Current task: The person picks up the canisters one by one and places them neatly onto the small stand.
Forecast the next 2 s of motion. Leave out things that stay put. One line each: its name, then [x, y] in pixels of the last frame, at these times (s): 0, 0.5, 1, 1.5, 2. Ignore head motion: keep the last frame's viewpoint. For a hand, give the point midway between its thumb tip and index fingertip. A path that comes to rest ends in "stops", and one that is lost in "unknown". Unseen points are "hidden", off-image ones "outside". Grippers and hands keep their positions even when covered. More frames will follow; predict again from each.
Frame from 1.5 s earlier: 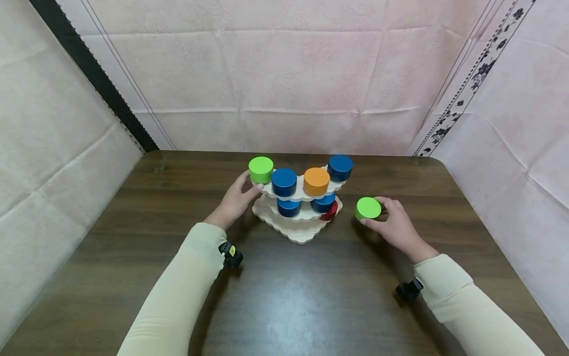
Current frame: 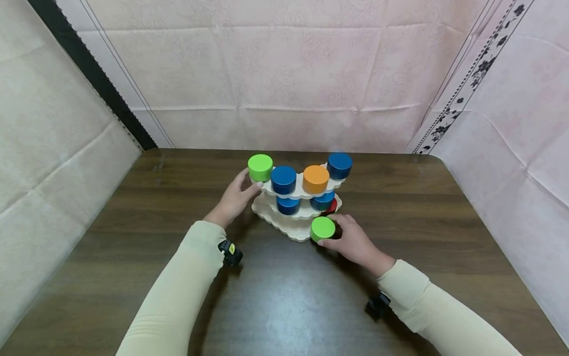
green round canister: [323, 229] [317, 228] [310, 226] [305, 225] [304, 225]
right hand: [321, 230] [315, 228] [312, 227] [310, 226] [318, 223]

